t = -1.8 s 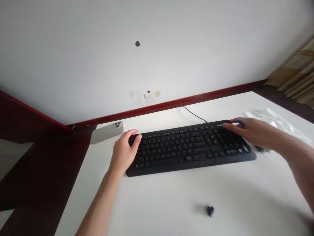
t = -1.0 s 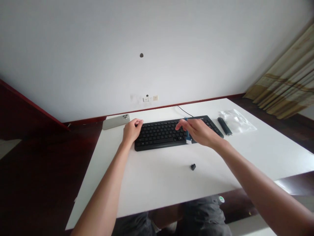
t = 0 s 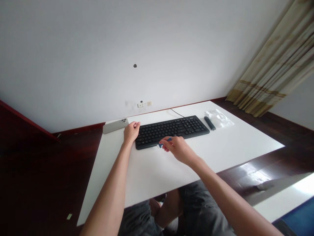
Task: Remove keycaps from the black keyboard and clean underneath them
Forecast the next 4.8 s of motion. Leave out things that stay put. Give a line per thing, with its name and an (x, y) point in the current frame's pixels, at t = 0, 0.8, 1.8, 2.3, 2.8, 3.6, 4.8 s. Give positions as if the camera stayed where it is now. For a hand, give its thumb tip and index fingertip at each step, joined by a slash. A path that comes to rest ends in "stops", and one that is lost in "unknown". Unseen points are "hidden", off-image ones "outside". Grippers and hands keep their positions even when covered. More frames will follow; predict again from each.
small blue cleaning brush: (164, 143) (191, 134) (182, 133) (210, 127) (195, 134) (219, 132) (173, 115)
black keycap: (187, 157) (187, 157) (187, 157) (187, 157) (187, 157) (187, 157) (169, 117)
left hand: (139, 123)/(139, 126) (139, 122)/(138, 125) (136, 119)/(132, 128) (138, 119)/(133, 128) (137, 119)/(132, 128) (141, 120)/(135, 128) (143, 122)/(140, 127)
right hand: (163, 139)/(161, 146) (190, 131)/(187, 136) (182, 130)/(177, 133) (211, 126)/(204, 128) (197, 132)/(191, 135) (218, 131)/(215, 135) (167, 118)/(166, 118)

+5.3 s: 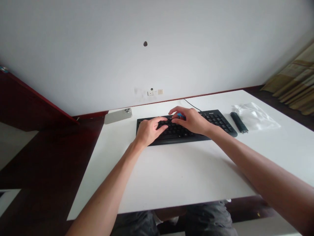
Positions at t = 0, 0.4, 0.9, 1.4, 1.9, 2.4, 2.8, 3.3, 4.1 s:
small blue cleaning brush: (180, 115) (181, 113) (182, 112) (189, 115) (185, 125) (183, 125) (182, 126) (182, 127) (181, 128)
left hand: (167, 126)/(166, 121) (168, 125)/(166, 124) (167, 126)/(165, 123) (145, 116)/(146, 113) (147, 117)/(146, 114) stops
right hand: (173, 119)/(170, 116) (171, 120)/(169, 121) (173, 123)/(171, 119) (186, 127)/(185, 125) (184, 134)/(181, 134) stops

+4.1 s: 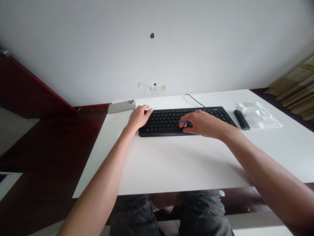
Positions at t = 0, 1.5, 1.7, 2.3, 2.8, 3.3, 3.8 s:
small blue cleaning brush: (184, 122) (185, 119) (186, 120) (184, 122) (184, 124) (184, 124) (192, 105)
right hand: (185, 129)/(183, 130) (186, 126)/(182, 126) (187, 127)/(183, 127) (184, 127)/(183, 129) (183, 127)/(182, 128) (185, 126)/(182, 128) (186, 107)/(184, 113)

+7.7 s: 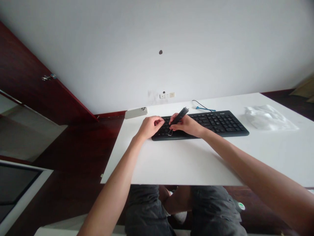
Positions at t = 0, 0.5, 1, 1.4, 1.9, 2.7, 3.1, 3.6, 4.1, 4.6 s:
black keycap puller tool: (179, 117) (174, 123) (172, 134) (169, 136) (163, 128) (178, 113) (185, 120) (182, 125) (183, 124) (183, 119)
left hand: (164, 121)/(164, 123) (163, 123)/(165, 127) (161, 121)/(162, 125) (160, 121)/(161, 125) (159, 122)/(162, 125) (163, 131)/(166, 129) (166, 135)/(166, 131) (166, 134)/(165, 127) (166, 135)/(165, 127) (167, 135)/(168, 131)
right hand: (170, 127)/(172, 123) (169, 131)/(165, 129) (171, 133)/(163, 135) (170, 133)/(162, 132) (166, 133)/(163, 130) (167, 123)/(168, 125) (170, 127)/(172, 129) (173, 130)/(172, 132) (171, 131)/(171, 133) (170, 130)/(172, 131)

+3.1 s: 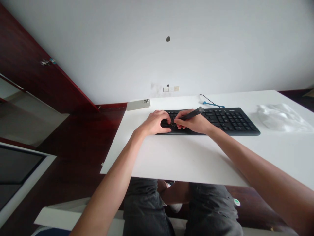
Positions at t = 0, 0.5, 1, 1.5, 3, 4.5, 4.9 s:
black keycap puller tool: (191, 115) (188, 121) (189, 119) (189, 114) (189, 137) (190, 137) (185, 134)
right hand: (174, 122)/(176, 124) (177, 125)/(176, 127) (175, 126)/(175, 128) (174, 125)/(176, 126) (181, 130)/(179, 135) (178, 129)/(176, 134) (174, 127)/(174, 130)

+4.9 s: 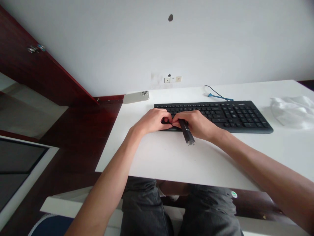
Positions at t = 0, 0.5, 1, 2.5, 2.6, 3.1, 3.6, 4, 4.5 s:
black keycap puller tool: (186, 132) (183, 133) (175, 132) (171, 130) (171, 131) (170, 129) (170, 129) (173, 126) (172, 126)
left hand: (171, 125)/(170, 125) (168, 126)/(171, 125) (166, 124)/(171, 126) (165, 126)/(170, 126) (165, 126)/(170, 127) (168, 125)/(169, 125) (172, 124)/(170, 124) (174, 121)/(179, 110) (173, 121)/(178, 110)
right hand: (175, 124)/(175, 127) (178, 124)/(174, 126) (179, 124)/(172, 122) (175, 123)/(176, 126) (175, 123)/(176, 126) (176, 120)/(174, 124) (176, 120)/(176, 126) (177, 118)/(174, 120) (177, 117)/(173, 120)

